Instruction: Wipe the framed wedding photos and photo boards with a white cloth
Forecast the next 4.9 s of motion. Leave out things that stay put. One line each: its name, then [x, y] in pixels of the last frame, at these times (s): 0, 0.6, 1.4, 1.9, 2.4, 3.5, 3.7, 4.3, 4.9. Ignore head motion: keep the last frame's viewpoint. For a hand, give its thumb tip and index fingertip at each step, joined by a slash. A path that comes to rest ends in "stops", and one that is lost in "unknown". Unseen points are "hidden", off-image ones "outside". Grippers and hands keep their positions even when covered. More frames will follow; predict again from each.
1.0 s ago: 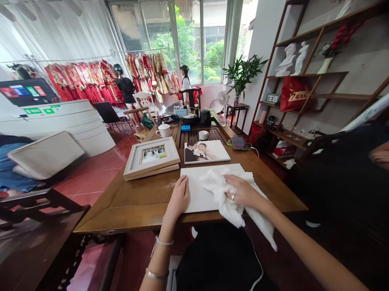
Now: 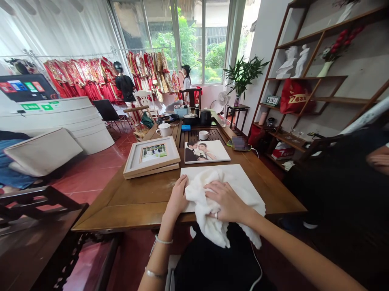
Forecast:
white cloth: [218, 204] [206, 183] [210, 210] [240, 190] [243, 185] [237, 168] [238, 184] [245, 198] [242, 186]
left hand: [187, 187]/[190, 177] [183, 180]/[189, 183] [184, 175]/[190, 181] [189, 184]/[191, 180] stops
right hand: [207, 213]/[205, 200] [189, 184]/[189, 174] [199, 222]/[197, 211] [231, 184]/[226, 176] [233, 182]/[231, 176] [234, 162]/[232, 149] [234, 180]/[228, 170] [246, 197]/[236, 188] [238, 183]/[227, 171]

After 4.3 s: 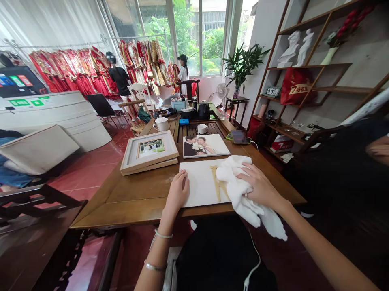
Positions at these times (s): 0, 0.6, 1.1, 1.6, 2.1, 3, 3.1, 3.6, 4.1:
white cloth: [244, 191] [241, 180] [252, 192] [241, 183] [246, 194] [235, 201] [237, 198] [218, 173] [219, 199]
right hand: [245, 190]/[236, 182] [237, 176]/[226, 165] [246, 183]/[234, 173] [235, 172]/[227, 162] [242, 185]/[232, 173] [232, 199]/[219, 191] [231, 192]/[220, 182] [213, 171]/[205, 164] [213, 201]/[204, 193]

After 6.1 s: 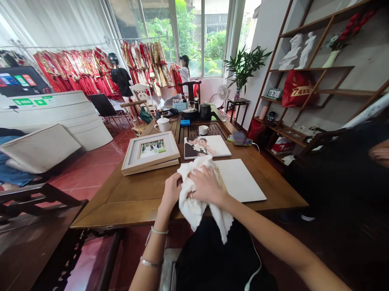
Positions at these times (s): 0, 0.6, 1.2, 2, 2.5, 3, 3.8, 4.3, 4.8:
white cloth: [201, 192] [225, 194] [239, 183] [239, 172] [251, 198] [238, 174] [247, 199] [224, 175] [219, 179]
left hand: [183, 182]/[187, 183] [187, 179]/[189, 175] stops
right hand: [187, 193]/[188, 179] [219, 189]/[209, 181] [230, 186]/[224, 170] [234, 169]/[227, 162] [240, 200]/[233, 187] [227, 168]/[227, 164] [234, 195]/[229, 186] [214, 168]/[215, 164] [209, 176]/[209, 170]

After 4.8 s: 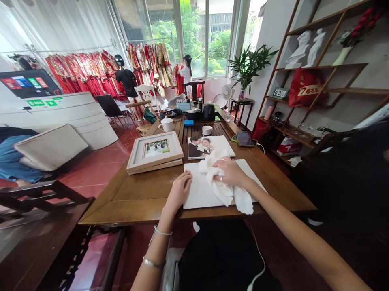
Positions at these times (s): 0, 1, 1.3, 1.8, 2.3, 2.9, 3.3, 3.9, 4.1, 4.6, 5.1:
white cloth: [224, 179] [222, 178] [213, 178] [223, 202] [215, 180] [215, 189] [208, 182] [228, 197] [242, 182] [249, 191] [251, 180]
left hand: [191, 180]/[195, 178] [190, 180]/[195, 177] [191, 180]/[195, 178] [190, 180]/[195, 177] [191, 180]/[194, 175] [189, 178]/[194, 176] [186, 173]/[191, 179] [190, 179]/[194, 176] stops
right hand: [213, 176]/[213, 170] [209, 172]/[211, 168] [202, 178]/[203, 169] [215, 204]/[209, 192] [201, 177]/[202, 167] [203, 184]/[202, 173] [192, 185]/[191, 170] [222, 186]/[216, 176] [233, 174]/[229, 167] [242, 185]/[234, 174] [244, 173]/[236, 164]

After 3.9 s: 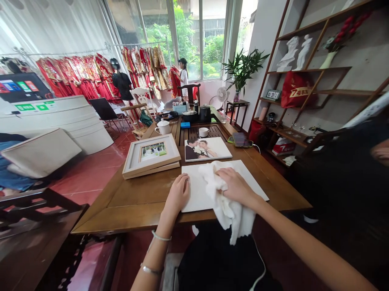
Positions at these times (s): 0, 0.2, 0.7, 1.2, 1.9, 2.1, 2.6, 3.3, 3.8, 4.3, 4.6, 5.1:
white cloth: [226, 198] [240, 183] [246, 191] [248, 180] [260, 207] [255, 199] [237, 181] [236, 189] [225, 181] [226, 177] [237, 180] [233, 198]
right hand: [220, 188]/[214, 178] [230, 176]/[226, 168] [240, 186]/[231, 175] [241, 174]/[233, 165] [254, 206]/[239, 197] [246, 193]/[235, 186] [225, 177]/[220, 167] [224, 182]/[217, 171] [212, 186]/[203, 172] [222, 171]/[214, 161] [230, 179]/[221, 167] [230, 210]/[214, 189]

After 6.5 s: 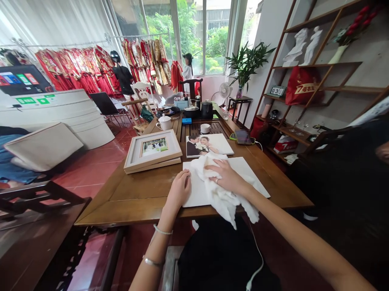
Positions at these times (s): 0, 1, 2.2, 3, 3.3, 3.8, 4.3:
white cloth: [219, 186] [213, 191] [241, 184] [256, 205] [248, 184] [243, 184] [249, 195]
right hand: [211, 177]/[205, 169] [199, 182]/[199, 175] [232, 171]/[228, 164] [242, 191]/[237, 183] [235, 171]/[233, 164] [231, 172]/[229, 165] [235, 180]/[232, 172]

